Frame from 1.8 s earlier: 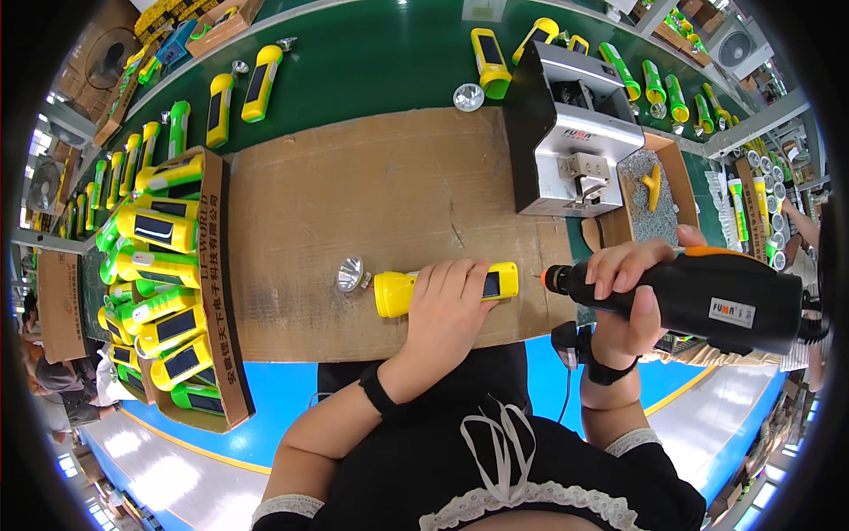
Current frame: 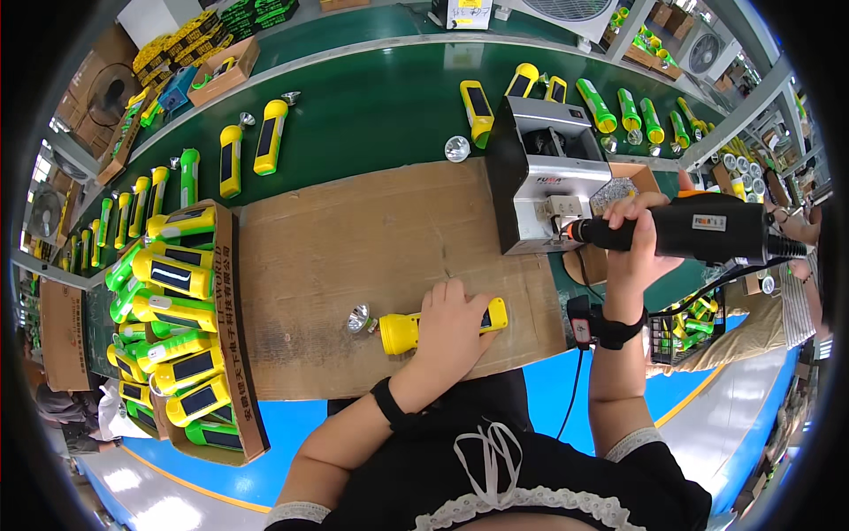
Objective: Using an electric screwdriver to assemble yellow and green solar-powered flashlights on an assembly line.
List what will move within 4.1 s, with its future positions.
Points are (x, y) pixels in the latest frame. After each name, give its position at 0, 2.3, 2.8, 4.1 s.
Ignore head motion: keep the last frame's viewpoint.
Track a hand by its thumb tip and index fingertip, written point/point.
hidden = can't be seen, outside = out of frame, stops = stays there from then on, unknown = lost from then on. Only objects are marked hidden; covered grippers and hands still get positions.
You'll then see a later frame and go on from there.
black electric screwdriver: (683, 230) (673, 191) (659, 176) (484, 276)
left hand: (488, 329)/(490, 297) (427, 345)/(417, 307) (425, 346)/(411, 315) (437, 341)/(424, 307)
right hand: (641, 209)/(681, 169) (635, 194)/(656, 156) (616, 190)/(631, 143) (415, 306)/(423, 255)

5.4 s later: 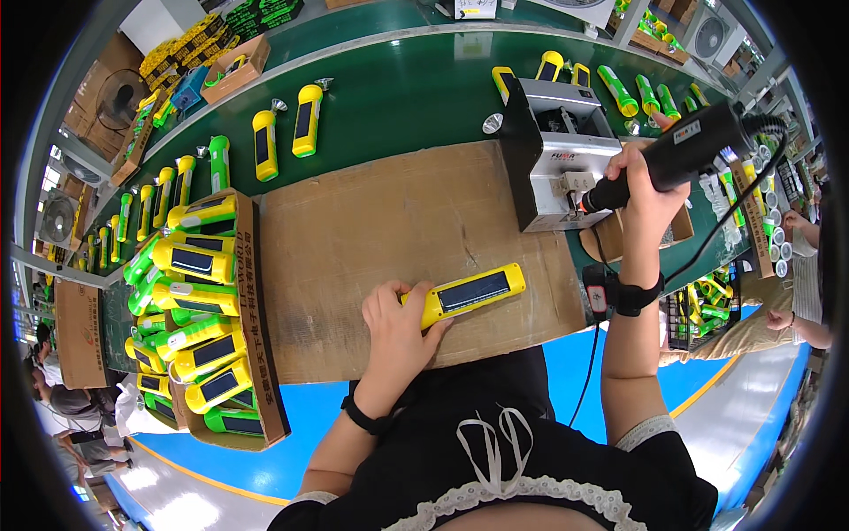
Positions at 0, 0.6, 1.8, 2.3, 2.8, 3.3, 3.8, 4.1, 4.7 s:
black electric screwdriver: (670, 159) (559, 327) (705, 327) (671, 349) (667, 313) (680, 172) (676, 214) (657, 354) (628, 342)
yellow solar flashlight: (464, 295) (445, 301) (419, 231) (446, 83) (458, 85) stops
yellow solar flashlight: (306, 119) (306, 119) (306, 119) (306, 119) (300, 125) (383, 262) (409, 295) (467, 324) (466, 327)
yellow solar flashlight: (265, 145) (265, 145) (265, 145) (265, 145) (273, 139) (330, 261) (332, 278) stops
left hand: (445, 319)/(428, 288) (450, 319)/(437, 286) (427, 262)/(397, 246) (442, 83)/(403, 87) (317, 146)/(285, 153) (383, 299)/(344, 290) (399, 314)/(422, 292) (507, 336)/(489, 306) (510, 339)/(492, 307)
right hand: (630, 152)/(653, 118) (498, 338)/(539, 263) (631, 346)/(677, 256) (636, 333)/(677, 305) (625, 305)/(662, 268) (633, 167)/(663, 135) (633, 213)/(652, 168) (607, 356)/(649, 285) (570, 342)/(615, 286)

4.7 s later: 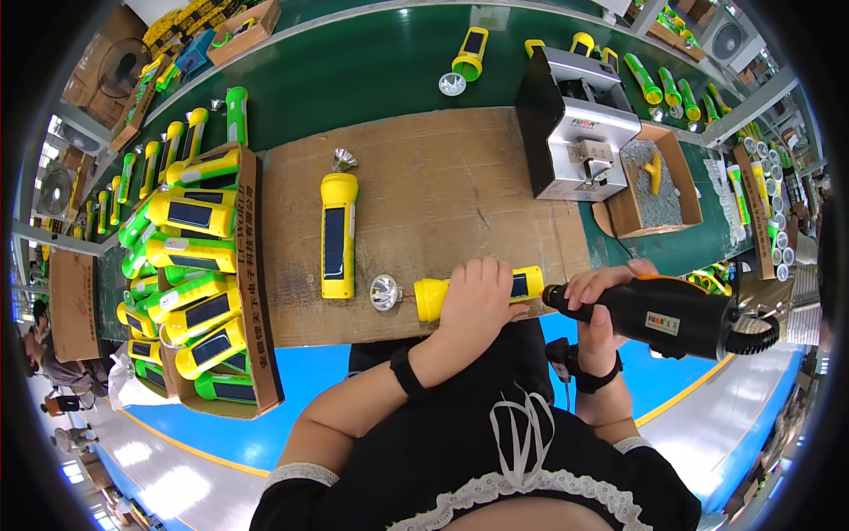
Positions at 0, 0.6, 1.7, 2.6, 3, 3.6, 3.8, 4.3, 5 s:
black electric screwdriver: (647, 313) (662, 301) (713, 199) (678, 287) (643, 243) (629, 226) (698, 218) (681, 128) (591, 335)
left hand: (518, 309)/(502, 274) (516, 304)/(500, 269) (534, 300)/(532, 270) (534, 302)/(534, 272) (536, 297)/(531, 267) (535, 294)/(530, 264) (535, 294)/(530, 263) (462, 312)/(455, 277) (466, 305)/(457, 271)
right hand: (590, 309)/(636, 256) (620, 301)/(655, 236) (680, 169)/(714, 147) (632, 274)/(669, 216) (585, 246)/(618, 200) (570, 240)/(596, 191) (660, 201)/(688, 160) (640, 130)/(661, 92) (528, 339)/(579, 260)

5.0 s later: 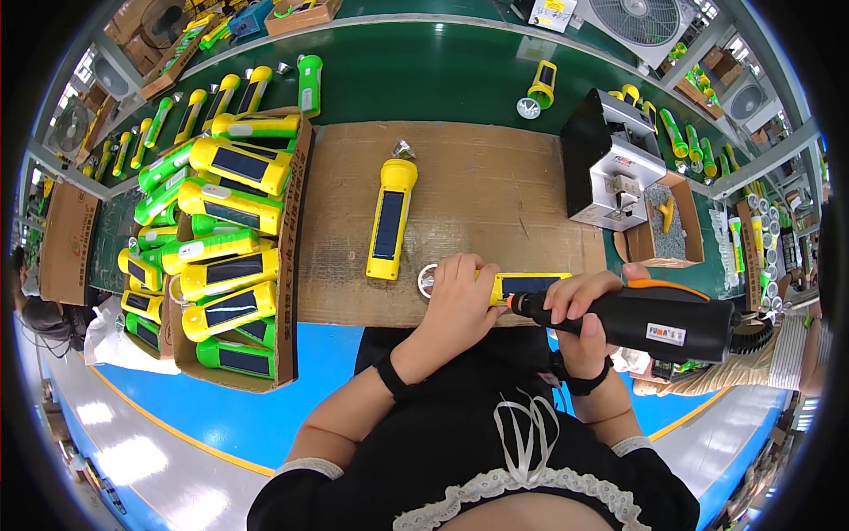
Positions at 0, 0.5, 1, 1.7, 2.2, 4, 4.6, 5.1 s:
black electric screwdriver: (634, 320) (625, 325) (606, 318) (729, 220) (688, 167) (658, 269) (674, 300) (719, 229)
yellow solar flashlight: (520, 287) (521, 288) (512, 291) (519, 288) (518, 291) (495, 255) (532, 69) (532, 69)
yellow solar flashlight: (391, 219) (391, 219) (391, 219) (391, 219) (391, 219) (391, 219) (391, 219) (425, 260)
left hand: (498, 306)/(498, 272) (496, 307)/(499, 272) (491, 310)/(498, 274) (481, 310)/(488, 276) (482, 311)/(482, 277) (472, 302)/(458, 259) (499, 176)/(476, 147) (419, 294)/(431, 258)
right hand: (585, 321)/(626, 261) (560, 318)/(603, 266) (534, 317)/(574, 272) (696, 198)/(720, 185) (658, 168)/(670, 153) (597, 277)/(628, 214) (639, 289)/(665, 257) (693, 203)/(716, 191)

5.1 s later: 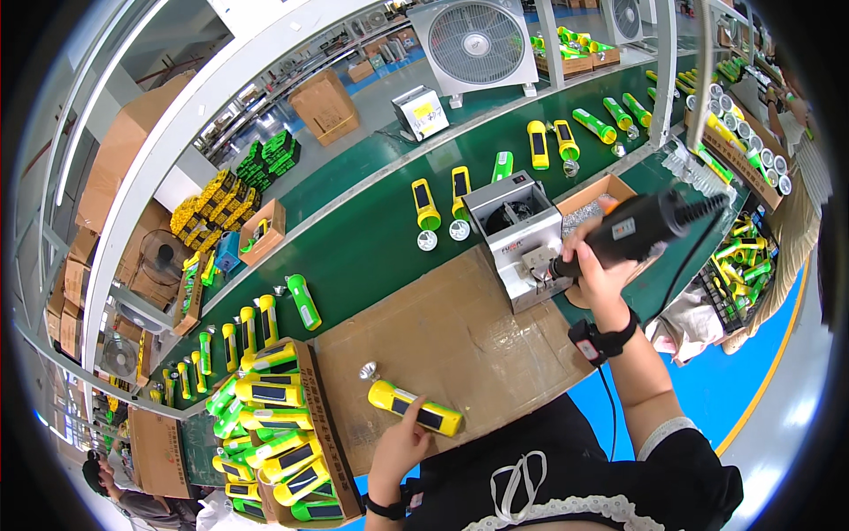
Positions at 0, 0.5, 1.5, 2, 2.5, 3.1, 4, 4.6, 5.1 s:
black electric screwdriver: (624, 235) (562, 212) (535, 353) (539, 353) (599, 211) (542, 301) (480, 320) (556, 308) (690, 311)
yellow solar flashlight: (415, 408) (447, 395) (442, 397) (444, 399) (445, 398) (445, 400) (449, 400) (449, 396) (461, 432)
left hand: (425, 431)/(423, 402) (481, 396)/(458, 376) (475, 406)/(456, 377) (471, 408)/(453, 381) (469, 409)/(452, 382) (473, 404)/(456, 382) (472, 408)/(455, 383) (470, 406)/(449, 375) outside
right hand: (575, 244)/(600, 199) (535, 242)/(535, 207) (490, 375)/(507, 330) (498, 368)/(512, 323) (562, 221)/(581, 182) (501, 318)/(514, 261) (457, 352)/(454, 317) (504, 345)/(519, 285) (640, 365)/(648, 292)

